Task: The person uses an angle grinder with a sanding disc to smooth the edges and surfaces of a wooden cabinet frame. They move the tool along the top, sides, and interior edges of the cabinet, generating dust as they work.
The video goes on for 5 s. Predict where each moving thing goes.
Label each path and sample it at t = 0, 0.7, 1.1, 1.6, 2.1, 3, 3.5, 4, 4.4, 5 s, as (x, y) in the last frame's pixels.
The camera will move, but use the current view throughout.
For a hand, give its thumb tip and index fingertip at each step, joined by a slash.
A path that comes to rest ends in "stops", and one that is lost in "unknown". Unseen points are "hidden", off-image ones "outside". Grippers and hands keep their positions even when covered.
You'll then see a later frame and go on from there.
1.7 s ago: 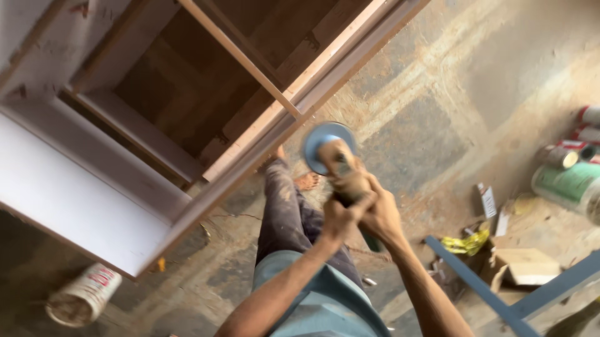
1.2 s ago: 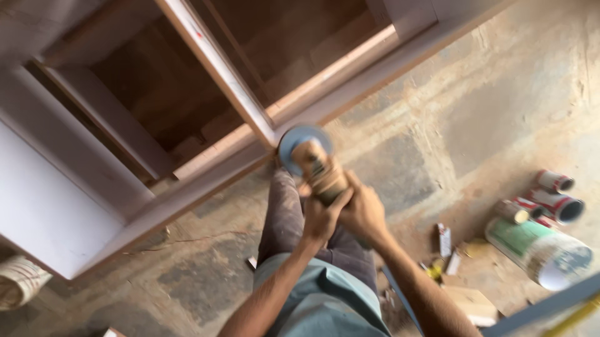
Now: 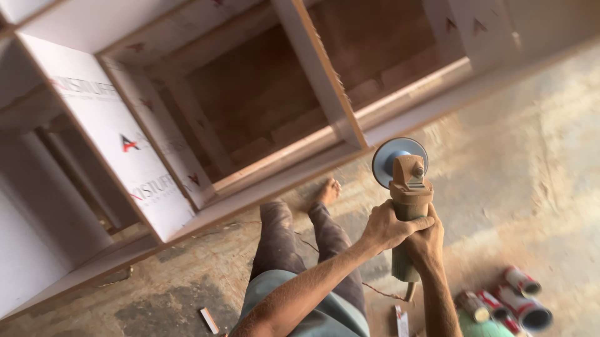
angle grinder with sanding disc: (411, 199) (411, 177) (340, 142) (327, 151) (329, 149) (327, 148) (333, 155) (337, 154) (330, 152) (292, 77)
left hand: (429, 223)/(412, 213) (417, 199)/(411, 187) (343, 158)/(326, 153) (330, 168)/(324, 149) (338, 166)/(330, 152) (335, 169)/(325, 156) (337, 171)/(329, 158) (342, 172)/(332, 158) (342, 168)/(334, 151) (300, 90)/(294, 90)
right hand: (396, 215)/(408, 201) (394, 188)/(417, 171) (320, 152)/(332, 143) (315, 149)/(327, 154) (319, 152)/(333, 152) (315, 156)/(325, 156) (319, 156)/(331, 158) (323, 157)/(335, 159) (320, 157)/(333, 159) (275, 85)/(293, 92)

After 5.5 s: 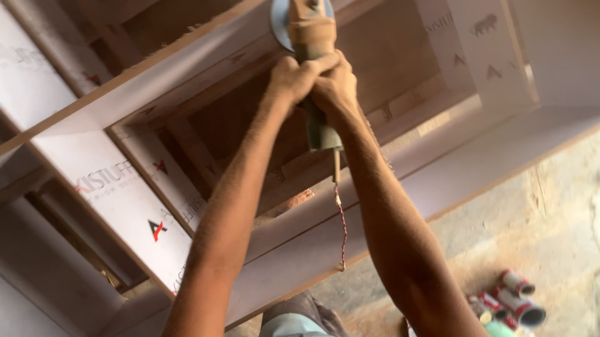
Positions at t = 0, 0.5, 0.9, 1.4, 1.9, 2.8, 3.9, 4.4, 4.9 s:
angle grinder with sanding disc: (315, 51) (368, 189) (396, 254) (411, 311) (429, 295) (422, 259) (364, 156) (393, 233) (406, 265)
left hand: (331, 59)/(317, 72) (388, 205)/(369, 195) (410, 271)/(389, 260) outside/(396, 308) (449, 316)/(428, 297) (443, 276)/(421, 264) (382, 169)/(367, 178) (413, 251)/(390, 241) (427, 286)/(403, 268)
right hand: (303, 70)/(318, 65) (360, 198)/(372, 192) (387, 259)/(396, 257) (395, 316)/(406, 307) (421, 307)/(436, 287) (412, 274)/(423, 262) (353, 175)/(365, 163) (378, 246)/(391, 231) (395, 278)/(404, 262)

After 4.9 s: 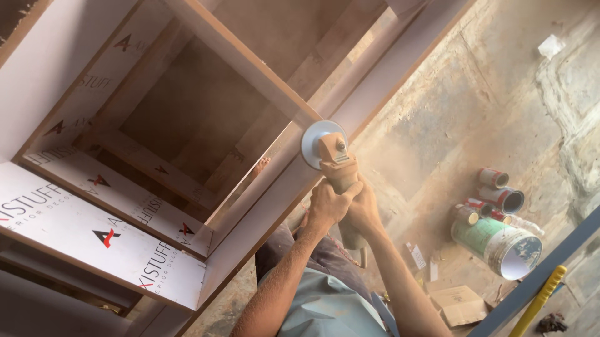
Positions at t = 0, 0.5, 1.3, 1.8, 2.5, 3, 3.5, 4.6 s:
angle grinder with sanding disc: (341, 176) (362, 200) (277, 99) outside (347, 179) (373, 197) (379, 210) (522, 9)
left hand: (362, 186)/(344, 181) (381, 208)/(359, 205) (297, 105)/(289, 114) outside/(207, 22) (367, 191)/(351, 193) (389, 207)/(373, 206) (399, 219)/(381, 211) (551, 18)/(525, 32)
right hand: (332, 190)/(340, 175) (353, 211)/(361, 197) (270, 117)/(282, 94) (187, 22)/(207, 5) (338, 195)/(347, 182) (365, 213)/(373, 200) (378, 226)/(382, 206) (484, 29)/(487, 17)

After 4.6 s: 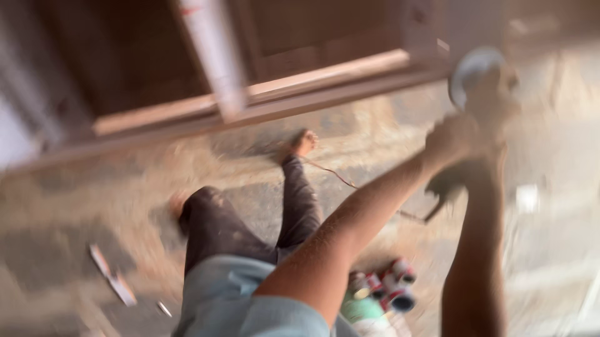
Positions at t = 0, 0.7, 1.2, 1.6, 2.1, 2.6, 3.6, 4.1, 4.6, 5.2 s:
angle grinder with sanding disc: (478, 126) (56, 192) outside (214, 183) (301, 128) outside outside outside outside outside
left hand: (492, 153)/(468, 152) (46, 205)/(71, 207) outside/(17, 208) (215, 194)/(222, 193) (311, 147)/(312, 140) outside/(224, 9) outside outside outside outside
right hand: (436, 119)/(449, 111) (71, 199)/(82, 188) outside (213, 197)/(226, 181) (290, 146)/(305, 127) (204, 27)/(223, 2) outside outside outside outside

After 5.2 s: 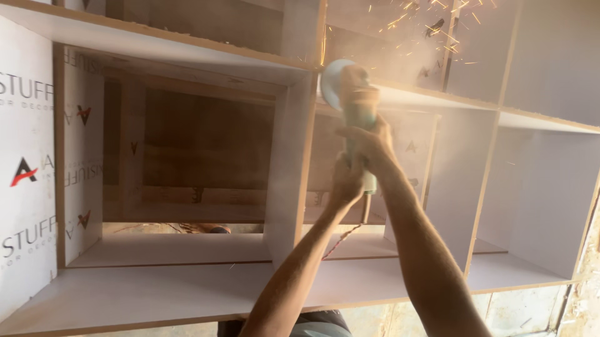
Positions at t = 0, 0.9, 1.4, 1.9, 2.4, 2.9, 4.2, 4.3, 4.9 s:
angle grinder with sanding disc: (359, 114) (325, 103) (109, 65) (55, 54) (336, 111) (405, 144) (346, 120) (343, 149) outside
left hand: (363, 148)/(370, 163) (320, 135)/(320, 148) (106, 110)/(141, 122) (64, 97)/(115, 104) (334, 143)/(338, 158) (384, 153)/(379, 158) (362, 120)/(343, 119) (362, 146)/(345, 143) outside
right hand: (342, 130)/(353, 118) (306, 115)/(317, 105) (79, 80)/(112, 61) (31, 84)/(74, 53) (316, 122)/(338, 110) (390, 158)/(401, 144) (338, 130)/(342, 124) (335, 156)/(339, 145) outside

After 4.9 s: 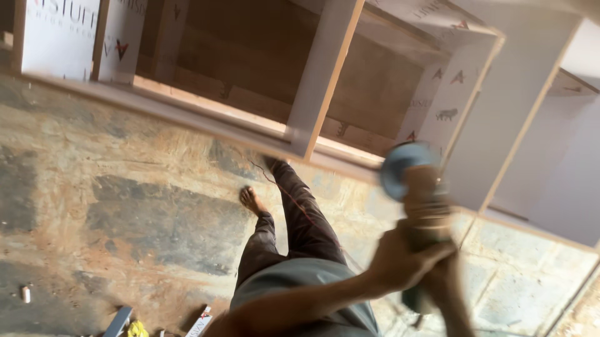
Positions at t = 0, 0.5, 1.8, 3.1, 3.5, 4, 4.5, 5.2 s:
angle grinder with sanding disc: (425, 225) (372, 160) (376, 225) (561, 111) (579, 73) (511, 214) (481, 280) (487, 267)
left hand: (449, 251)/(435, 238) (392, 168)/(377, 174) (395, 234)/(386, 224) (581, 121)/(544, 123) (599, 81)/(560, 86) (529, 227)/(505, 225) (499, 296)/(476, 287) (518, 282)/(512, 279)
right hand: (412, 237)/(418, 226) (363, 172)/(374, 156) (376, 237)/(385, 219) (549, 121)/(554, 116) (566, 80)/(564, 82) (505, 222)/(507, 215) (474, 288)/(479, 280) (474, 275)/(473, 276)

